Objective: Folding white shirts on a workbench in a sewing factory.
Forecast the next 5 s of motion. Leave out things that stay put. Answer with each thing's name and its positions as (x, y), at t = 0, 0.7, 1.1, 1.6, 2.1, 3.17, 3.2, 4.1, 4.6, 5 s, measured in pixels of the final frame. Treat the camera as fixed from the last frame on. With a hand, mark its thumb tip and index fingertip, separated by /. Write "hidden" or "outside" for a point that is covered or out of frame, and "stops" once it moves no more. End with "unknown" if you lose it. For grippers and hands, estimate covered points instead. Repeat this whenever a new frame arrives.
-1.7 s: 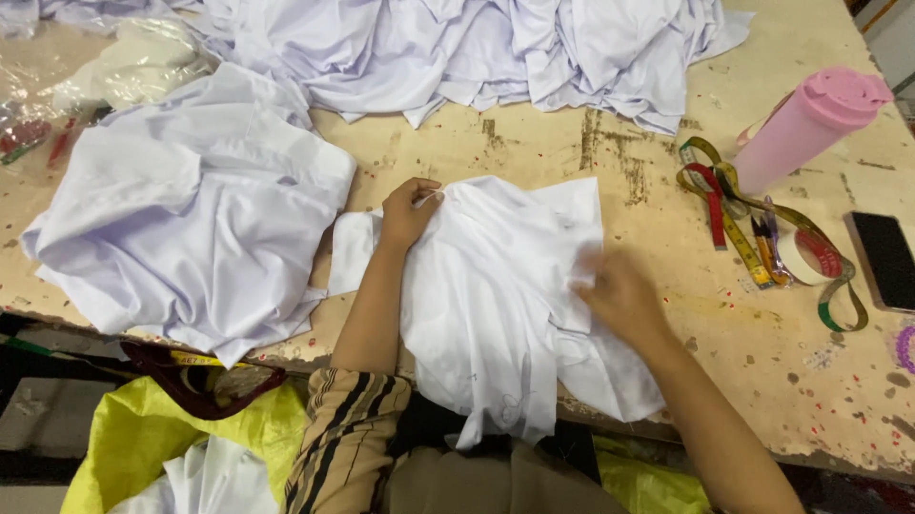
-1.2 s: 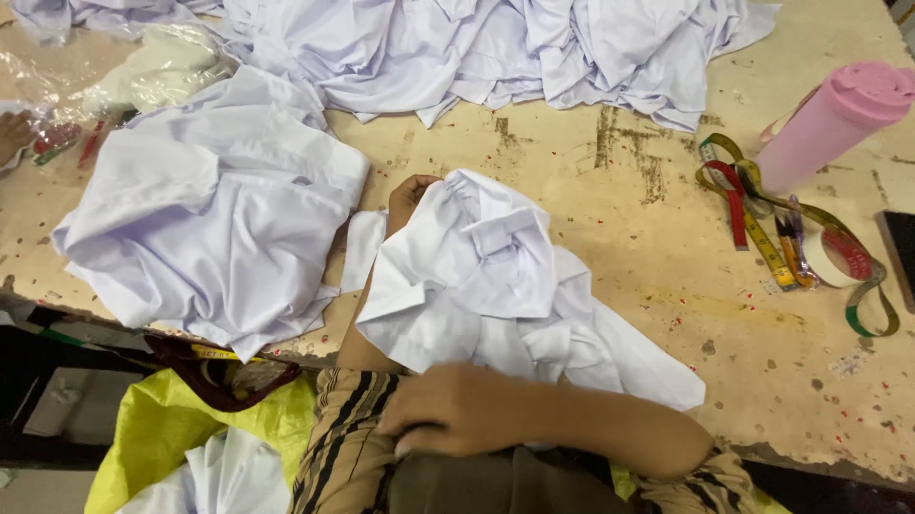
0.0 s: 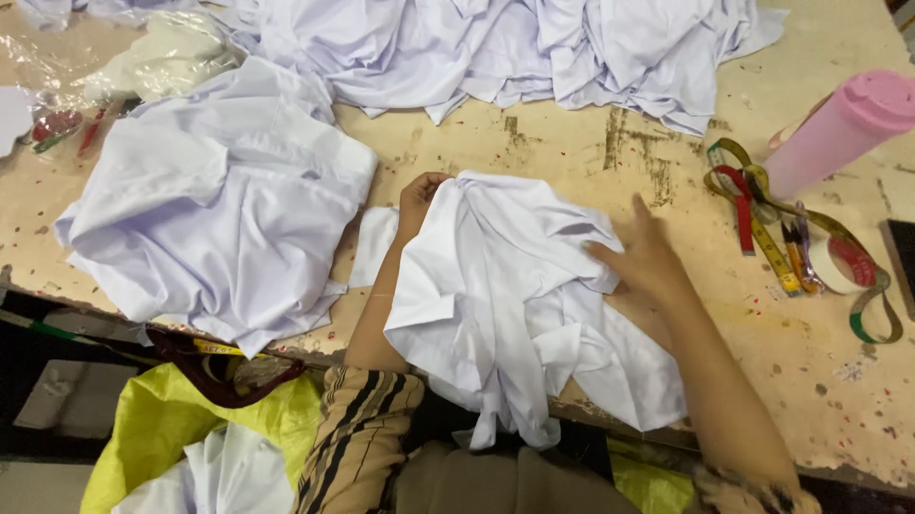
white shirt: (508, 300) (487, 311) (525, 297) (542, 283) (543, 288) (528, 284) (528, 284) (508, 295) (510, 282) (544, 268)
left hand: (454, 189)/(452, 179) (444, 189)/(442, 177) (442, 192)/(449, 178) (479, 188)/(486, 173) (454, 278)/(454, 261) (476, 296)/(481, 306) (478, 294)/(481, 307) (583, 215)/(587, 184) (602, 220)/(609, 217) (475, 222)/(477, 198)
right hand: (581, 254)/(636, 199) (492, 365)/(477, 329) (580, 263)/(583, 235) (619, 215)/(634, 194) (487, 407)/(475, 395) (496, 298)/(484, 290) (499, 298)/(486, 289) (625, 231)/(638, 225) (640, 204)/(637, 213) (731, 211)/(737, 211)

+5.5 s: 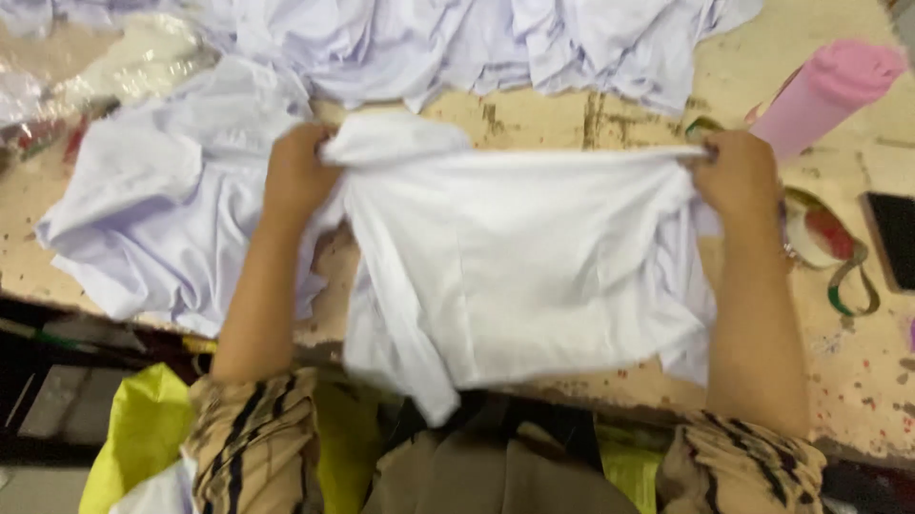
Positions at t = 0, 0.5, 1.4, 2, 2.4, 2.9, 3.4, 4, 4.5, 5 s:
white shirt: (522, 257) (514, 236) (519, 155) (527, 215) (506, 219) (228, 226) (179, 229) (173, 239) stops
white shirt: hidden hidden hidden hidden hidden hidden hidden (533, 1) (519, 86) (510, 227)
left hand: (337, 163)/(341, 140) (376, 314)/(377, 271) (334, 224)/(337, 244) (414, 231)/(400, 211) (454, 223)/(419, 229) (264, 227)/(242, 234) (115, 281)/outside (466, 313)/(469, 281) (451, 307)/(459, 280) (443, 274)/(417, 230)
right hand: (688, 161)/(697, 164) (659, 313)/(655, 289) (704, 244)/(708, 226) (567, 186)/(586, 120) (480, 268)/(492, 222) (263, 233)/(269, 188) (215, 270)/(196, 246) (514, 116)/(515, 118) (471, 296)/(474, 304) (466, 323)/(460, 296)

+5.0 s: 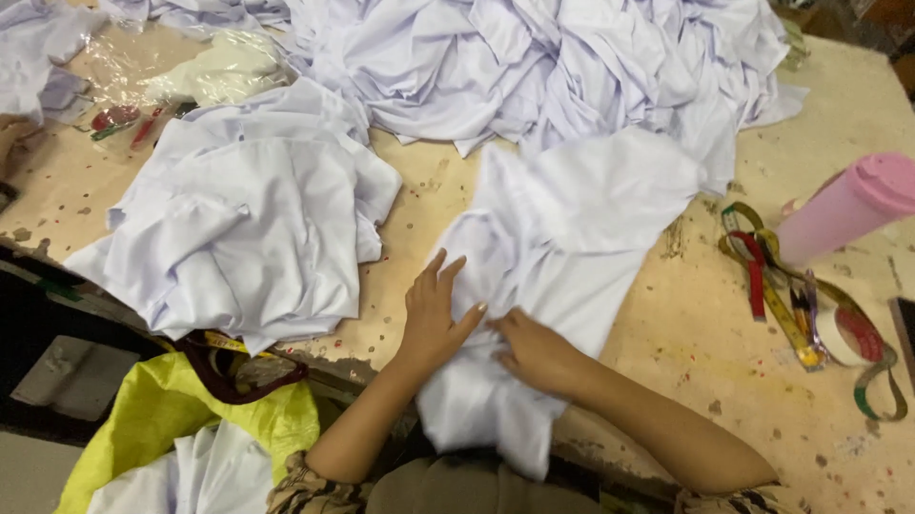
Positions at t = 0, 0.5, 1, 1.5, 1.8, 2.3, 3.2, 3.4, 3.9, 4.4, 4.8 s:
white shirt: (550, 271) (511, 314) (534, 295) (509, 346) (490, 326) (450, 320) (532, 400) (528, 402) (534, 374) (527, 383) (542, 350)
left hand: (484, 306)/(464, 260) (445, 299)/(433, 273) (426, 217)/(426, 204) (507, 283)/(527, 272) (409, 214)/(414, 205) (452, 199)/(443, 189) (436, 378)/(457, 314) (506, 324)/(510, 291) (503, 286)/(501, 247) (424, 301)/(390, 263) (421, 222)/(413, 223)
right hand: (495, 359)/(491, 331) (530, 249)/(541, 261) (788, 168)/(762, 176) (562, 330)/(548, 333) (550, 282)/(554, 271) (534, 305)/(522, 271) (604, 415)/(592, 354) (540, 331)/(544, 293) (616, 312)/(630, 279) (651, 352)/(678, 337) (725, 292)/(737, 276)

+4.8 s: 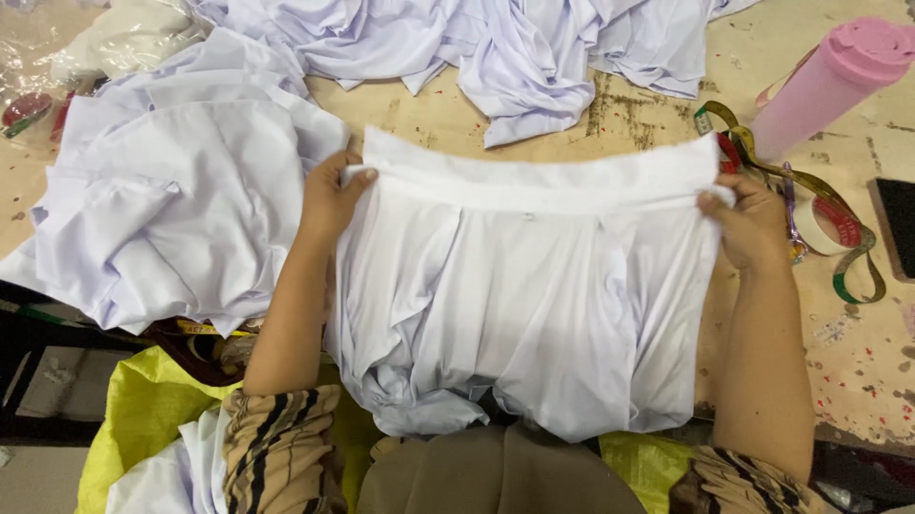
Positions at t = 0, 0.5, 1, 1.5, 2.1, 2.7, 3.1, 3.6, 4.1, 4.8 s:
white shirt: (522, 286) (523, 317) (529, 283) (527, 303) (537, 292) (523, 282) (533, 272) (508, 302) (404, 215) (481, 300)
left hand: (371, 170)/(362, 173) (375, 235)/(369, 224) (334, 123)/(356, 119) (390, 186)/(373, 167) (327, 165)/(331, 162) (360, 152)/(358, 160) (350, 118)/(348, 127) (425, 93)/(421, 100) (385, 72)/(385, 71) (471, 195)/(470, 191)
right hand: (697, 198)/(709, 179) (678, 243)/(685, 237) (728, 141)/(739, 110) (661, 194)/(673, 164) (759, 176)/(786, 160) (667, 196)/(660, 182) (717, 108)/(735, 103) (454, 205)/(455, 154) (490, 159)/(513, 112) (574, 207)/(579, 179)

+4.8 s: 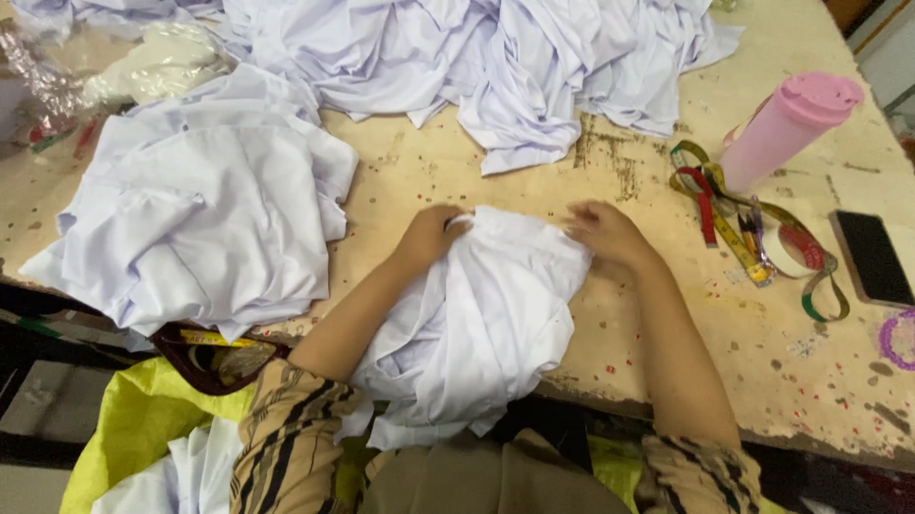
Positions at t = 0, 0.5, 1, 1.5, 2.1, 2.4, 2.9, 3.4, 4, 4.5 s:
white shirt: (479, 321) (471, 321) (476, 331) (529, 291) (580, 289) (538, 264) (531, 284) (533, 284) (527, 285) (535, 287)
left hand: (471, 222)/(471, 218) (532, 306)/(526, 307) (502, 243)/(501, 232) (453, 301)/(444, 288) (536, 393)/(530, 386) (387, 221)/(393, 209) (441, 310)/(437, 269) (424, 288)/(420, 277) (407, 241)/(404, 235) (379, 235)/(374, 221)
right hand: (566, 235)/(570, 210) (565, 200)/(582, 175) (536, 267)/(546, 174) (685, 85)/(681, 90) (721, 123)/(718, 137) (695, 189)/(705, 191) (677, 212)/(676, 217) (676, 211)/(676, 222) (675, 211)/(678, 211) (733, 196)/(735, 192)

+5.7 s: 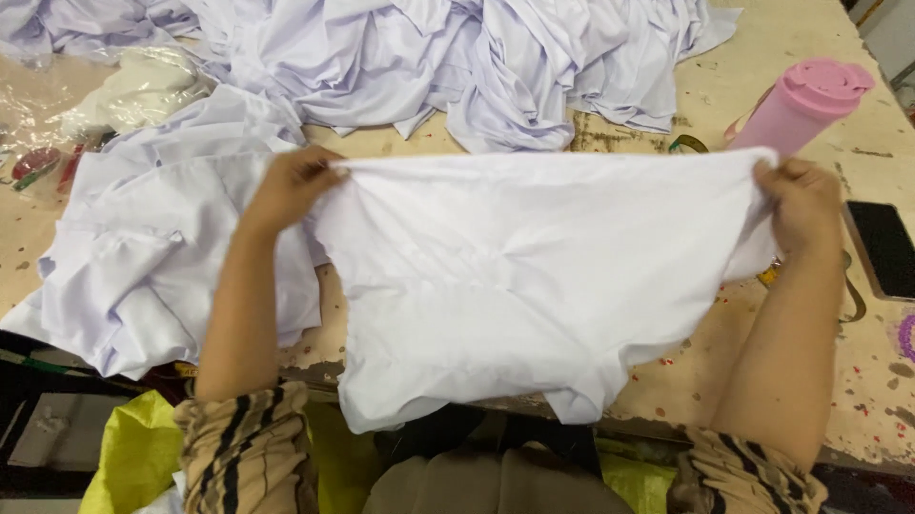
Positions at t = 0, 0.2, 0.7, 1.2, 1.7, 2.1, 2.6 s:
white shirt: (529, 271) (525, 249) (530, 268) (523, 304) (511, 264) (514, 231) (510, 237)
left hand: (344, 174)/(346, 170) (312, 143)/(312, 133) (328, 186)/(328, 176) (332, 270)/(323, 286) (338, 275)/(335, 252) (358, 283)/(358, 259) (372, 297)/(388, 288)
right hand: (752, 173)/(756, 165) (784, 142)/(794, 127) (760, 156)/(763, 150) (794, 230)/(768, 221) (573, 151)/(589, 116) (533, 228)/(535, 186) (610, 367)/(595, 347)

